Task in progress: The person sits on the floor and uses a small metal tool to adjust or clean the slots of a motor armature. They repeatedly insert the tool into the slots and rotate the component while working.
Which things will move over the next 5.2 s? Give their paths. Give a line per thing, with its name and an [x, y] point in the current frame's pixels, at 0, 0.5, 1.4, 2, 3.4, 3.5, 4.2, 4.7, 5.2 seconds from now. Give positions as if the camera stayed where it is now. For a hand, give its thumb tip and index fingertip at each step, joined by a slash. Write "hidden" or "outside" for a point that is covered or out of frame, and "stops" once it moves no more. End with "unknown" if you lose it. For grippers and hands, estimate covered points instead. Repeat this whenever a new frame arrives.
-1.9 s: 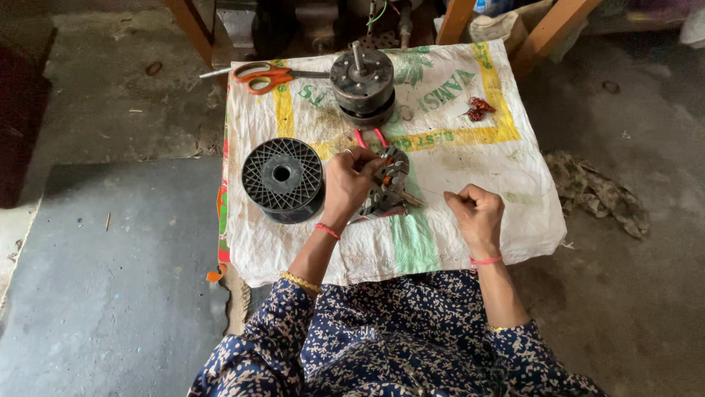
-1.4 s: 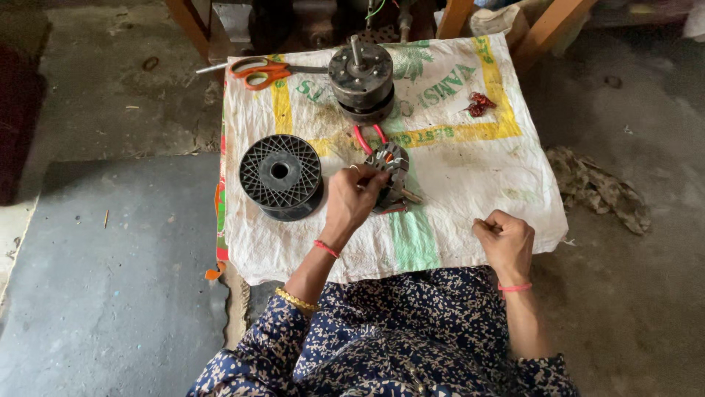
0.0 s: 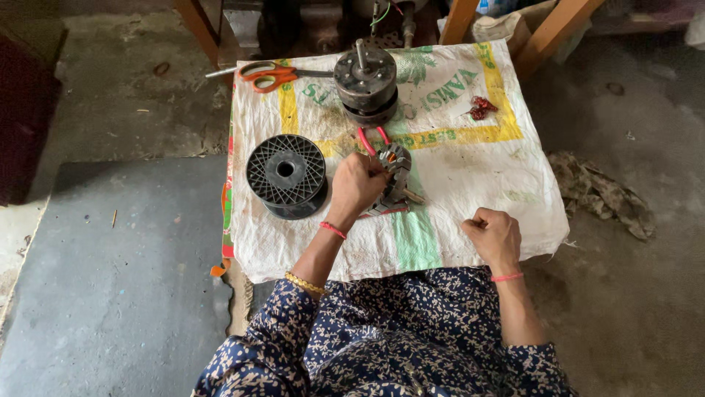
left hand: [386, 174]/[384, 170] [388, 176]/[387, 172] [388, 170]/[381, 181] [386, 169]/[380, 179] [365, 211]/[354, 195] [366, 212]/[353, 192] [415, 226]/[422, 220] [394, 194]/[396, 193] [373, 147]/[372, 156]
right hand: [466, 222]/[475, 226] [464, 222]/[477, 224] [402, 184]/[400, 183] [404, 187]/[403, 186] [416, 204]/[418, 204] [415, 206]/[416, 203] [452, 210]/[445, 202] [407, 202]/[402, 194] [407, 195]/[401, 191]

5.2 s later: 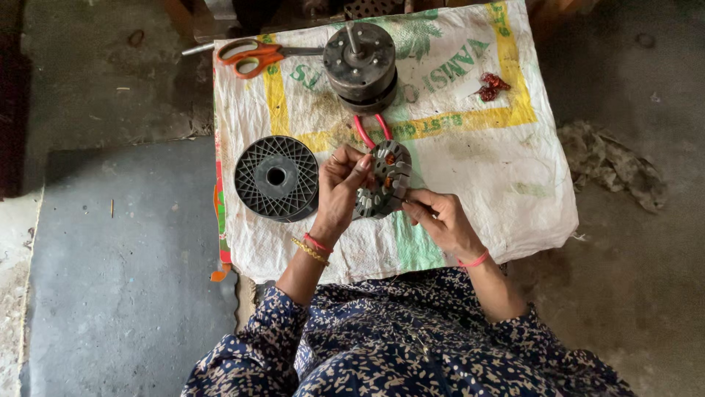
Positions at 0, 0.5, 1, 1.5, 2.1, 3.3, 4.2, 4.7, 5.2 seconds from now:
left hand: [367, 157]/[366, 167] [374, 164]/[375, 167] [376, 176]/[376, 175] [366, 172]/[365, 158] [427, 228]/[435, 222] [381, 176]/[382, 183] [379, 171]/[377, 168] [444, 244]/[456, 220] [427, 241]/[428, 236]
right hand: [406, 208]/[400, 203] [448, 195]/[437, 195] [459, 201]/[468, 213] [494, 213]/[498, 215] [518, 222]/[525, 225] [405, 224]/[400, 202] [456, 199]/[464, 206] [481, 242]/[492, 249] [412, 230]/[405, 216]

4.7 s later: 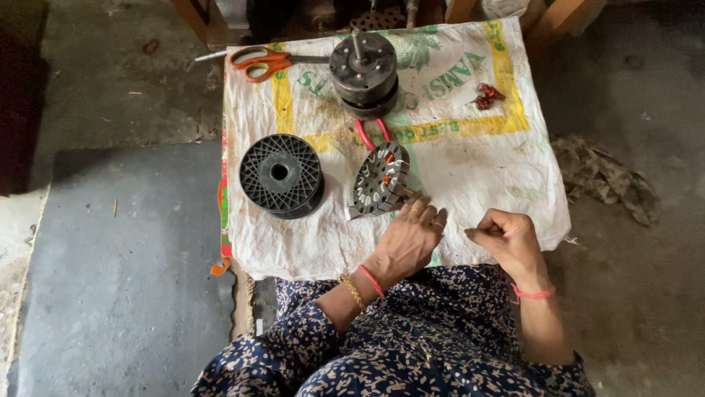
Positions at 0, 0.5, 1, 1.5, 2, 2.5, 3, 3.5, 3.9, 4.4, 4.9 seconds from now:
left hand: [433, 230]/[444, 207] [417, 225]/[418, 221] [370, 167]/[371, 174] [365, 159]/[367, 163] [369, 161]/[365, 162] [363, 159]/[359, 153] [413, 223]/[410, 222] [374, 175]/[378, 178] [377, 160]/[378, 166] [371, 166]/[375, 168] [376, 169]/[372, 162]
right hand: [468, 232]/[479, 237] [402, 217]/[396, 203] [398, 198]/[394, 191] [427, 184]/[430, 192] [433, 182]/[438, 191] [467, 220]/[471, 224] [450, 226]/[452, 218] [402, 203]/[397, 195] [399, 202]/[393, 193] [431, 185]/[435, 193] [455, 228]/[458, 234]

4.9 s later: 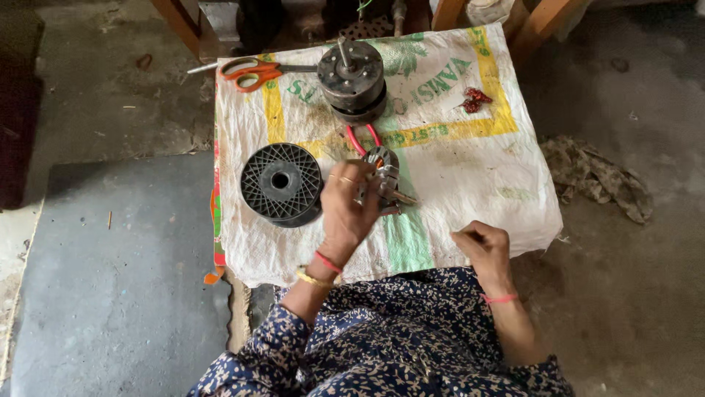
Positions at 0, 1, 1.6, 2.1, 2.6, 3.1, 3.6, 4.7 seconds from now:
left hand: [375, 178]/[371, 171] [414, 248]/[414, 249] [331, 243]/[336, 201] [295, 239]/[297, 226] [270, 136]/[271, 127] [393, 212]/[395, 213] [150, 271]/[142, 286] [264, 206]/[238, 183]
right hand: [455, 235]/[458, 242] [424, 213]/[412, 196] [408, 204]/[403, 216] [412, 201]/[404, 216] [413, 199]/[403, 214] [414, 198]/[407, 215] stops

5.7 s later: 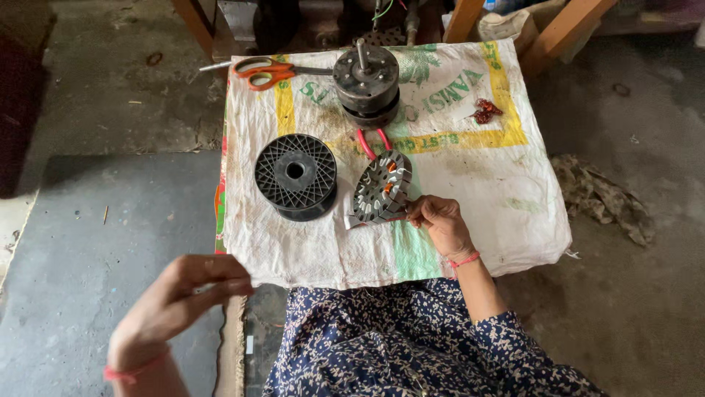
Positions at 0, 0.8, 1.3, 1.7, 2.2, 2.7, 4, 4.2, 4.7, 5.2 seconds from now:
left hand: [238, 291]/[250, 287] [407, 199]/[431, 184] [407, 240]/[403, 237] [389, 220]/[388, 218] [399, 225]/[397, 221] [400, 241]/[405, 228] [376, 167]/[370, 171] [377, 172]/[370, 175] [375, 178]/[373, 172] [416, 237]/[424, 224]
right hand: [426, 204]/[415, 218] [408, 281]/[407, 276] [470, 219]/[457, 231] [585, 248]/[526, 274] [570, 224]/[541, 227] [415, 263]/[408, 226] [421, 205]/[420, 207] [435, 203]/[441, 214] [475, 230]/[479, 237] [469, 240]/[476, 248]

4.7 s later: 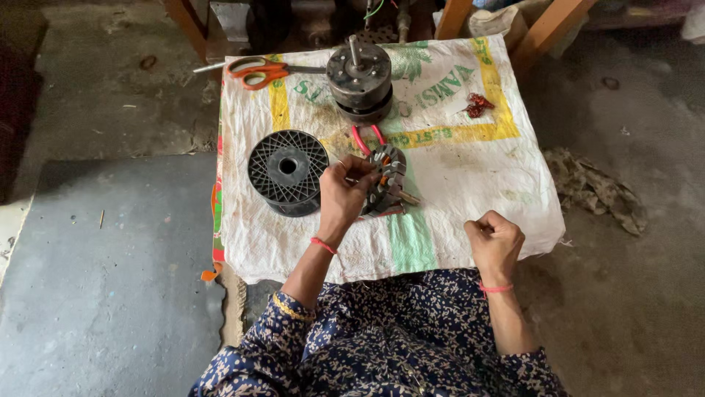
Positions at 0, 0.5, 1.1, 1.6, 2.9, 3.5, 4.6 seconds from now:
left hand: [371, 173]/[370, 167] [414, 230]/[421, 217] [413, 216]/[412, 210] [390, 173]/[387, 176] [426, 220]/[438, 199] [395, 212]/[394, 217] [360, 164]/[358, 172]
right hand: [472, 222]/[476, 229] [466, 232]/[473, 239] [402, 212]/[399, 195] [402, 206]/[399, 199] [456, 240]/[457, 237] [442, 204]/[430, 210] [421, 209]/[408, 211]

